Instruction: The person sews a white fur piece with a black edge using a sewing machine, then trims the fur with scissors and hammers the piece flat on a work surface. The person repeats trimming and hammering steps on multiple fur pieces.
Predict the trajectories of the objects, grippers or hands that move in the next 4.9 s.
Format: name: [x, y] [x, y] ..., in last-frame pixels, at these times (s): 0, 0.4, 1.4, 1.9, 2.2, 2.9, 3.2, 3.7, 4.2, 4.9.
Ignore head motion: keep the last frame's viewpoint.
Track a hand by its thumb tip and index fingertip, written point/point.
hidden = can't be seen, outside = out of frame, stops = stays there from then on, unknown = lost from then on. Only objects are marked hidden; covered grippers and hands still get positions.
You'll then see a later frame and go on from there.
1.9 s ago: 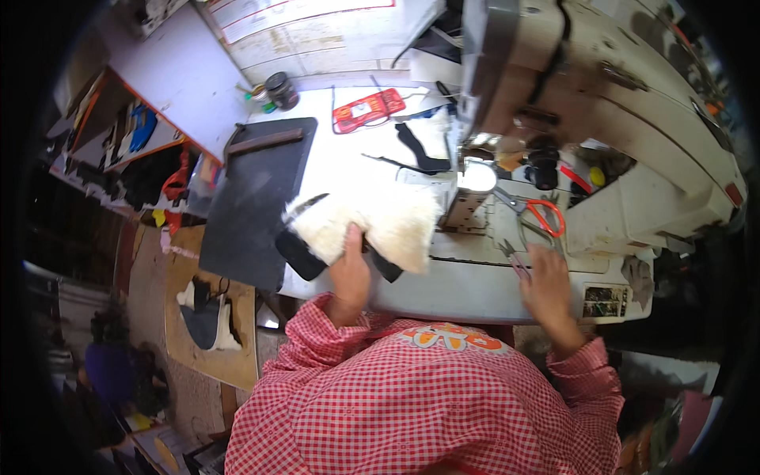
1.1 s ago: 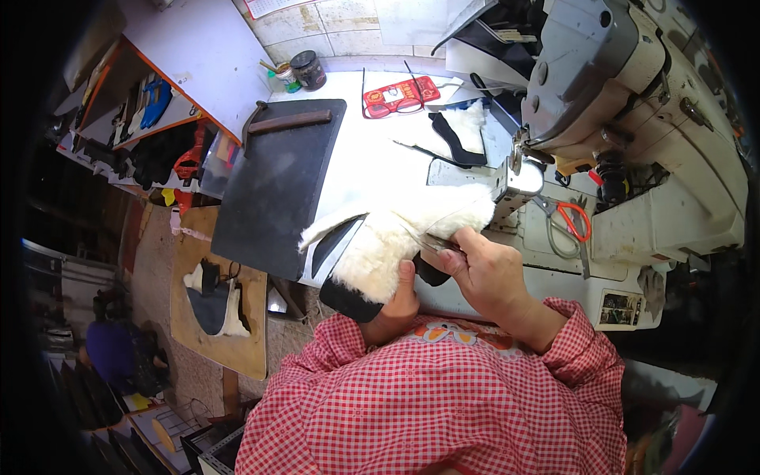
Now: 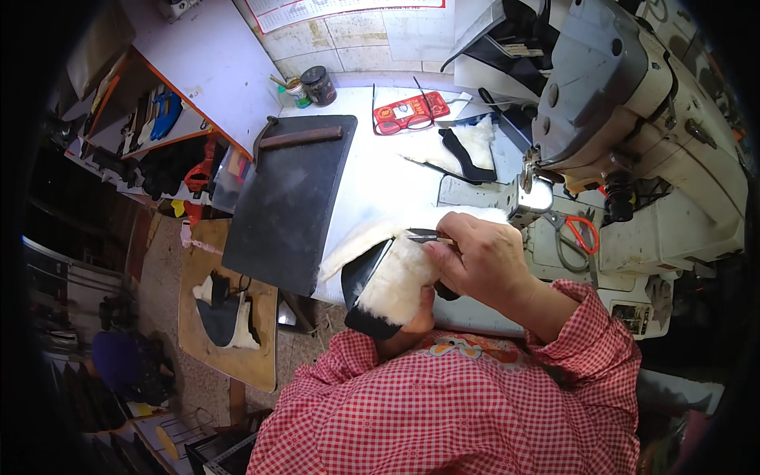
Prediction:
white fur boot piece with black edge: [398, 264] [424, 253] [477, 270] [476, 288] [477, 279] [479, 266] [479, 267] [474, 274] [460, 273] [394, 240]
pink thread snips: [427, 236] [515, 238] [558, 297] [517, 242] [527, 275] [506, 293] [508, 295] [527, 280] [455, 356] [540, 282]
left hand: [430, 290]/[421, 250] [407, 269]/[405, 246] [452, 261]/[476, 257] [458, 260]/[479, 250] [461, 276]/[484, 262] [479, 273]/[487, 250] [471, 271]/[474, 242] [470, 280]/[469, 244] [465, 286]/[477, 258] [355, 246]/[345, 224]
right hand: [429, 245]/[447, 238] [498, 250]/[513, 233] [534, 288]/[536, 274] [502, 255]/[489, 244] [515, 281]/[531, 270] [497, 302]/[513, 294] [502, 299]/[520, 294] [514, 284]/[533, 283] [444, 370]/[443, 333] [533, 286]/[544, 278]

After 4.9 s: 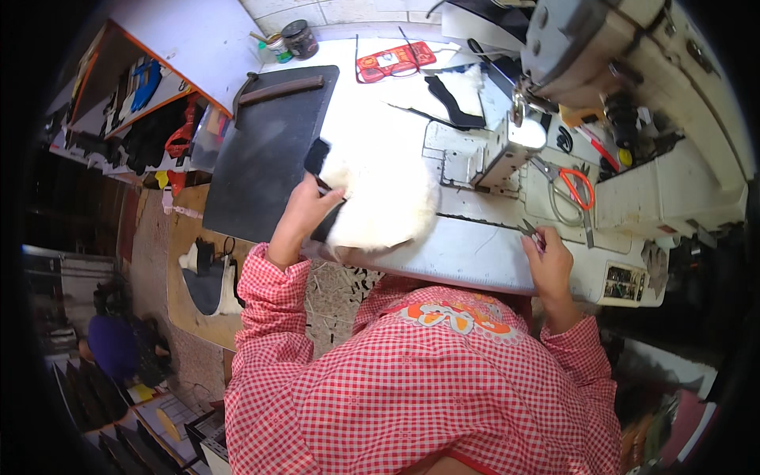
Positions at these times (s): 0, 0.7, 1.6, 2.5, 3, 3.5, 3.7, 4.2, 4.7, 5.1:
white fur boot piece with black edge: [378, 190] [406, 193] [410, 208] [391, 227] [391, 234] [387, 223] [379, 225] [391, 219] [398, 224] [400, 214]
left hand: [337, 197]/[326, 174] [382, 225]/[358, 192] [388, 257]/[395, 234] [347, 218]/[344, 194] [353, 213]/[334, 197] [341, 204]/[323, 194] [335, 207]/[323, 195] [381, 199]/[382, 171] [389, 212]/[375, 174] [360, 187]/[358, 181]
right hand: [526, 239]/[537, 232] [456, 238]/[468, 204] [434, 246]/[436, 227] [428, 236]/[430, 230] [417, 199]/[413, 187] [374, 197]/[365, 167] [370, 213]/[362, 172] [410, 267]/[396, 219] [403, 207]/[407, 165] [473, 245]/[480, 210]

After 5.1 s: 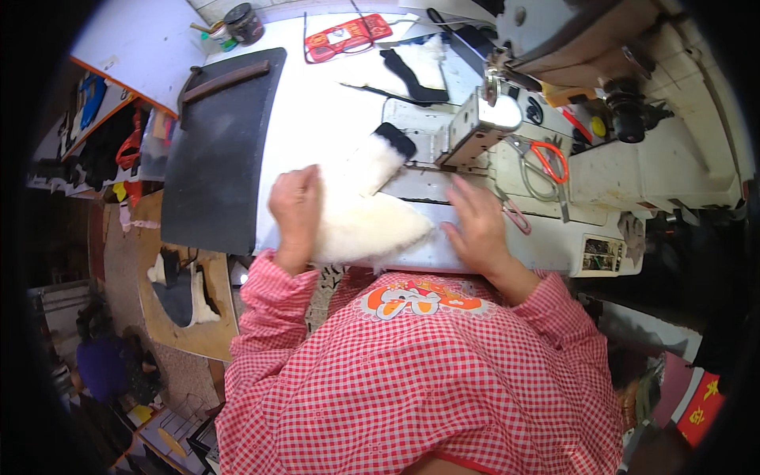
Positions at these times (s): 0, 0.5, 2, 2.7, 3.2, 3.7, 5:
white fur boot piece with black edge: [362, 202] [361, 200] [356, 208] [345, 200] [349, 203] [347, 209] [366, 204]
pink thread snips: [512, 209] [504, 201] [350, 175] [366, 177] [382, 205] [384, 200] [369, 197]
left hand: [317, 178]/[314, 171] [335, 184]/[327, 158] [336, 170]/[333, 172] [309, 191]/[309, 201] [330, 184]/[335, 165] [322, 255]/[315, 239] [359, 197]/[353, 197]
right hand: [443, 228]/[448, 192] [515, 223]/[510, 200] [360, 185]/[365, 178] [374, 188]/[381, 180] [388, 215]/[390, 202] [390, 210]/[394, 197] [384, 208]/[387, 205]

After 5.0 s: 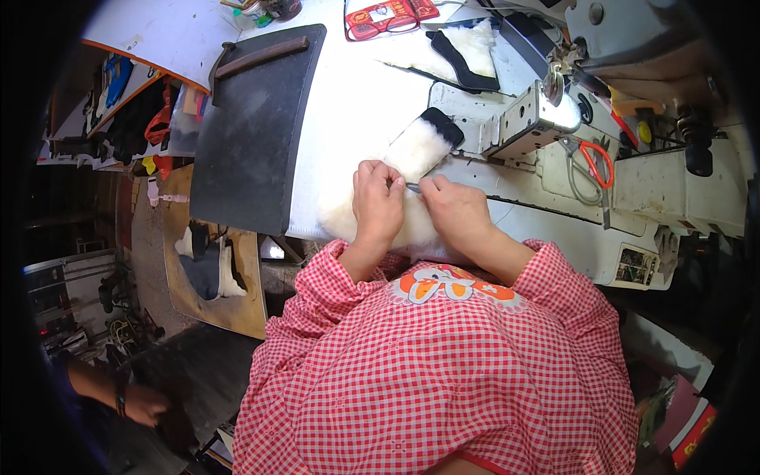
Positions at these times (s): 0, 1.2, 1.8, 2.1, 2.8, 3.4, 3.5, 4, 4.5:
pink thread snips: [414, 188] [525, 193] [492, 185] stops
left hand: [400, 182]/[394, 182] [402, 217]/[390, 172] [402, 213]/[386, 172] [400, 209]/[384, 175] [399, 209]/[392, 172] [392, 207]/[389, 183] [389, 206]/[387, 183] [387, 156]/[382, 136] [404, 158]/[391, 129]
right hand: [425, 197]/[428, 194] [531, 211]/[539, 189] [401, 181]/[401, 174] [396, 167]/[401, 163] [404, 161]/[403, 163] [400, 161]/[399, 161] [398, 165]/[398, 162] [598, 196]/[599, 173] [591, 177]/[589, 149]

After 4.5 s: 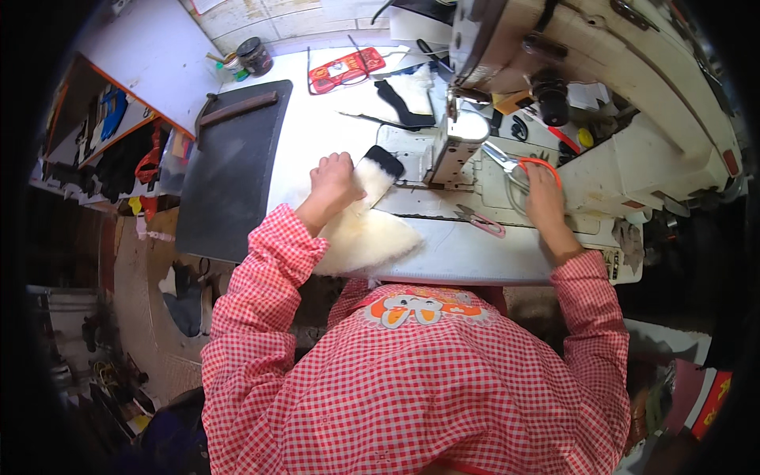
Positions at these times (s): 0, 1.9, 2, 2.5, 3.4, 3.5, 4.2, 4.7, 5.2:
white fur boot piece with black edge: [359, 216] [324, 202] [321, 203] [321, 203] [310, 206] [309, 205] [321, 210] stops
large orange-handled scissors: [521, 171] [392, 214] [402, 216] [421, 207] [436, 212] [435, 211] [428, 204] stops
left hand: [360, 194]/[348, 170] [330, 205]/[330, 197] [325, 211]/[324, 197] [329, 235]/[329, 201] [321, 246]/[307, 207] [320, 245]/[309, 208] [325, 247]/[329, 216] [333, 249]/[328, 215] [337, 250]/[330, 215]
right hand: [535, 189]/[528, 163] [417, 242]/[414, 200] [422, 254]/[416, 215] [447, 242]/[435, 211] [465, 249]/[449, 215] [465, 244]/[449, 213] [459, 220]/[448, 200] [464, 217]/[449, 192] [462, 215]/[448, 191]

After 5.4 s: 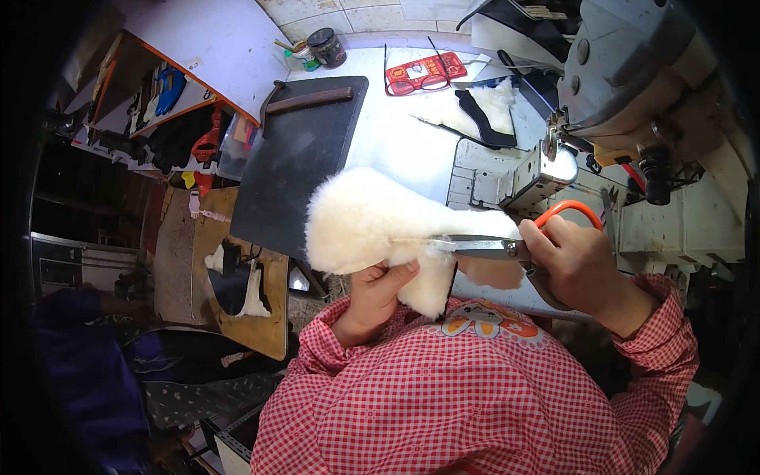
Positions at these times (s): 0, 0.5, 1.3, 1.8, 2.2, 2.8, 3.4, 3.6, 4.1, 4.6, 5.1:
white fur boot piece with black edge: [394, 230] [393, 231] [391, 232] [391, 231] [390, 232] [384, 231] [417, 197] [415, 197] [413, 195] [415, 198] [410, 217]
large orange-handled scissors: [514, 247] [506, 248] [492, 245] [484, 242] [484, 242] [440, 235] [601, 247] [592, 239] [581, 230] [583, 237] [583, 237]
left hand: [411, 271]/[409, 234] [415, 269]/[415, 240] [419, 265]/[419, 236] [420, 260]/[422, 235] [418, 255]/[421, 236] [407, 251]/[408, 225] [419, 252]/[417, 222] [416, 252]/[422, 223] [410, 246]/[419, 223] [406, 242]/[411, 236] [396, 247]/[400, 239]
right hand: [535, 251]/[527, 226] [527, 251]/[520, 227] [511, 249]/[503, 227] [502, 244]/[495, 226] [505, 246]/[499, 228] [468, 245]/[458, 220] [597, 270]/[611, 247] [587, 260]/[600, 233] [579, 249]/[592, 220] [546, 254]/[550, 237] [425, 241]/[424, 231]

